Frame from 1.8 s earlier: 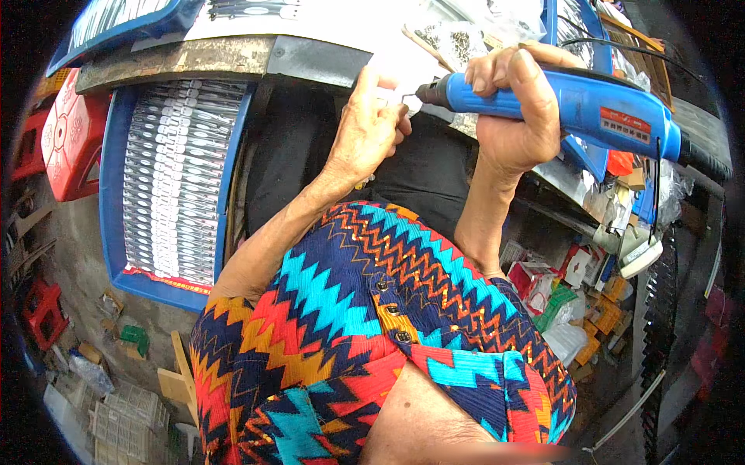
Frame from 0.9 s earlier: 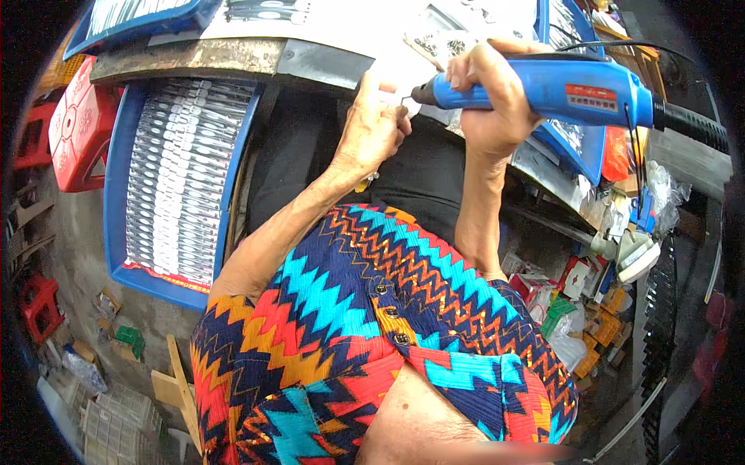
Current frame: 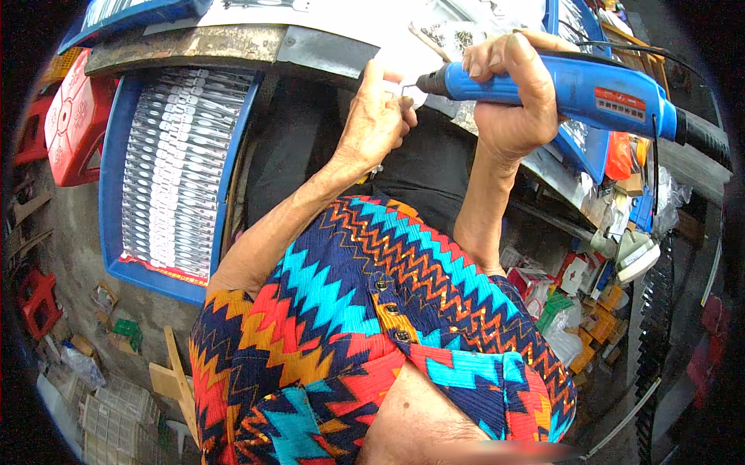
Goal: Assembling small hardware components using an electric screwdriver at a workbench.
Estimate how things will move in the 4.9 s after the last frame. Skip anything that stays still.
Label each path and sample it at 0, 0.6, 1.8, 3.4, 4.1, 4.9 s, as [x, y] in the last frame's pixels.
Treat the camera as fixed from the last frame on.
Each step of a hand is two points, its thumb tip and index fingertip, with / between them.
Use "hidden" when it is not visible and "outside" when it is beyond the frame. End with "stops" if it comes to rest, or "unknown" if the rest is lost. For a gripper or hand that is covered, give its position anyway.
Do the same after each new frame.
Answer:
blue electric screwdriver: [562, 91] [557, 82] [565, 94] [538, 52] [563, 91] [553, 121]
left hand: [414, 94]/[400, 81] [415, 96]/[402, 81] [417, 106]/[411, 69] [415, 99]/[410, 72] [417, 96]/[408, 69] outside
right hand: [524, 50]/[517, 32] [514, 43]/[505, 29] [535, 58]/[535, 38] [470, 26]/[474, 24] [505, 52]/[520, 40] [502, 83]/[522, 73]

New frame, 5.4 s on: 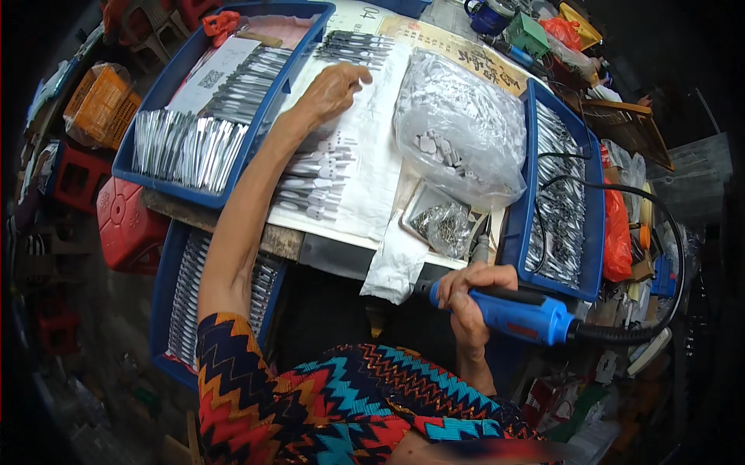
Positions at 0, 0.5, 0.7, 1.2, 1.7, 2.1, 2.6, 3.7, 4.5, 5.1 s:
blue electric screwdriver: [501, 310] [502, 316] [503, 314] [490, 315] [488, 289] [494, 284] [514, 282] [505, 295] [495, 275] [505, 282]
metal handle with white plastic end: hidden hidden hidden hidden [381, 258] [398, 287] [404, 273] [410, 277] stops
left hand: [356, 85]/[365, 80] [367, 52]/[383, 45] [366, 51]/[380, 43] [363, 37]/[369, 21] [385, 270]/[388, 251] [403, 289]/[407, 269] [406, 279]/[404, 259] stops
right hand: [451, 293]/[478, 280] [441, 314]/[474, 287] [442, 310]/[475, 285] [438, 293]/[465, 285] [437, 274]/[462, 263] [443, 271]/[468, 259] [466, 265]/[481, 249] [465, 270]/[475, 255] [443, 256]/[442, 252] [463, 261]/[469, 241]

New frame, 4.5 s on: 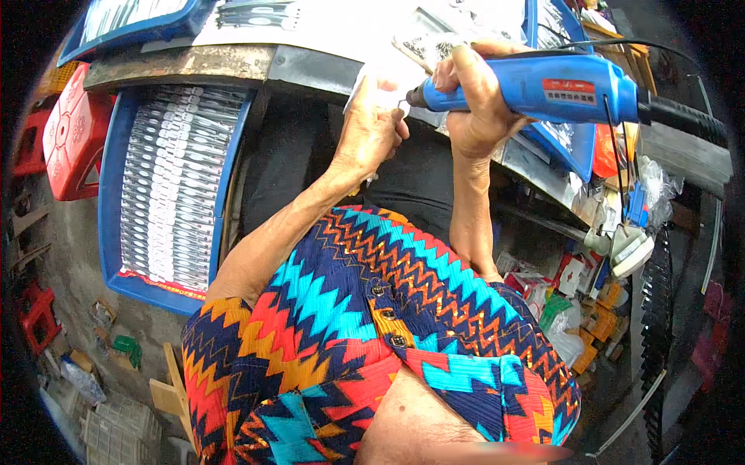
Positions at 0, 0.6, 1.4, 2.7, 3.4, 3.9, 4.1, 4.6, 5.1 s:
blue electric screwdriver: [530, 86] [545, 94] [542, 89] [536, 97] [522, 118] [524, 126] [531, 127] [540, 135] [536, 153]
left hand: [399, 109]/[396, 89] [398, 110]/[395, 91] [396, 108]/[396, 90] [401, 109]/[396, 93] outside outside outside outside outside
right hand: [463, 56]/[460, 53] [494, 57]/[498, 41] [499, 55]/[499, 38] [479, 65]/[494, 51] [460, 82]/[492, 73] [451, 91]/[488, 84] [463, 97]/[496, 87] [464, 118]/[504, 88] [452, 121]/[495, 99]

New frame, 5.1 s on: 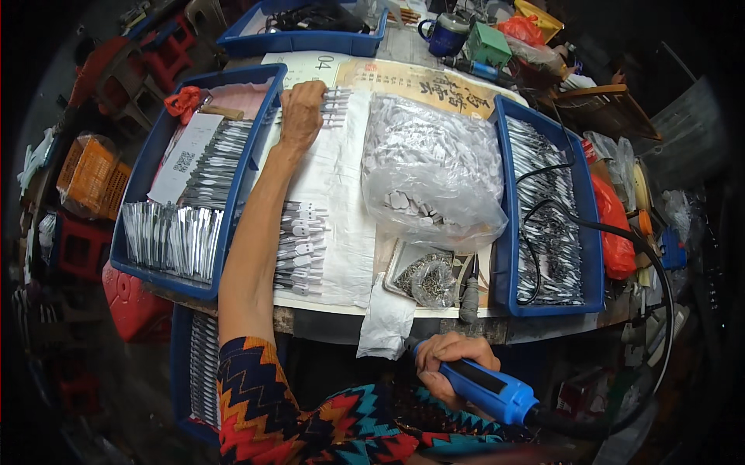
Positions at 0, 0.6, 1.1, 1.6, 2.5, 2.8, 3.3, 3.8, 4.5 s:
blue electric screwdriver: [480, 384] [469, 349] [462, 344] [486, 335] [483, 337] [478, 354] [478, 352] [473, 339] [490, 341]
metal handle with white plastic end: hidden hidden [365, 373] [389, 353] [404, 330] [403, 332] [403, 331] [403, 328] [406, 326]
left hand: [318, 97]/[324, 93] [274, 229]/[273, 206] [377, 368]/[385, 344] [399, 351]/[397, 328] [399, 331]/[395, 317] stops
right hand: [417, 374]/[444, 355] [410, 337]/[435, 325] [404, 337]/[429, 326] [423, 325]/[437, 314] [431, 320]/[441, 308] [441, 336]/[445, 322] [441, 336]/[445, 320] [426, 325]/[430, 314] [450, 327]/[450, 305]

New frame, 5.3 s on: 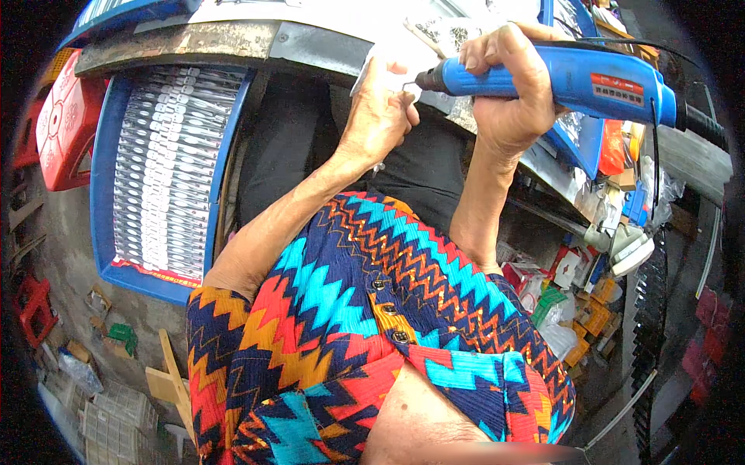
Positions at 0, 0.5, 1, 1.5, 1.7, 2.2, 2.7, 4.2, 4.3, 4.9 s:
blue electric screwdriver: [559, 79] [542, 54] [544, 52] [553, 87] [547, 93] [551, 107] [547, 113] [549, 101] [549, 97] [544, 86]
left hand: [415, 90]/[403, 72] [408, 90]/[402, 70] [410, 90]/[401, 69] [409, 80]/[405, 74] [393, 14]/[388, 8] outside outside unknown
right hand: [516, 41]/[508, 28] [469, 23]/[472, 21] [470, 25]/[483, 19] [499, 48]/[514, 34] [497, 56]/[512, 45] [501, 67]/[520, 56] [484, 77]/[515, 70] [485, 69]/[505, 62] [487, 60]/[507, 52] [481, 45]/[501, 35]

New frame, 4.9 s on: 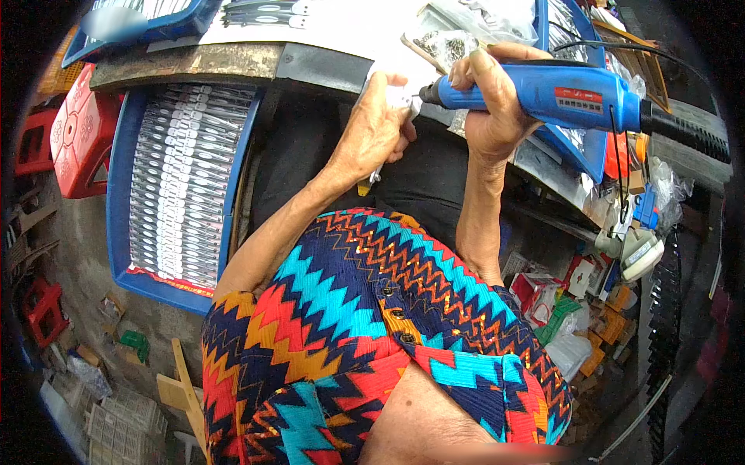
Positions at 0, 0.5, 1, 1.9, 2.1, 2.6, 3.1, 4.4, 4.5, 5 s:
blue electric screwdriver: [538, 93] [555, 95] [554, 94] [551, 87] [539, 79] [544, 71] [549, 78] [540, 66] [527, 56] [533, 61]
right hand: [474, 57]/[493, 45] [503, 55]/[509, 43] [506, 56]/[509, 44] [498, 62]/[502, 46] [473, 52]/[477, 47] [476, 45]/[481, 38] [500, 49]/[495, 31] [476, 33]/[471, 50] [459, 37]/[455, 59] [459, 42]/[469, 29]

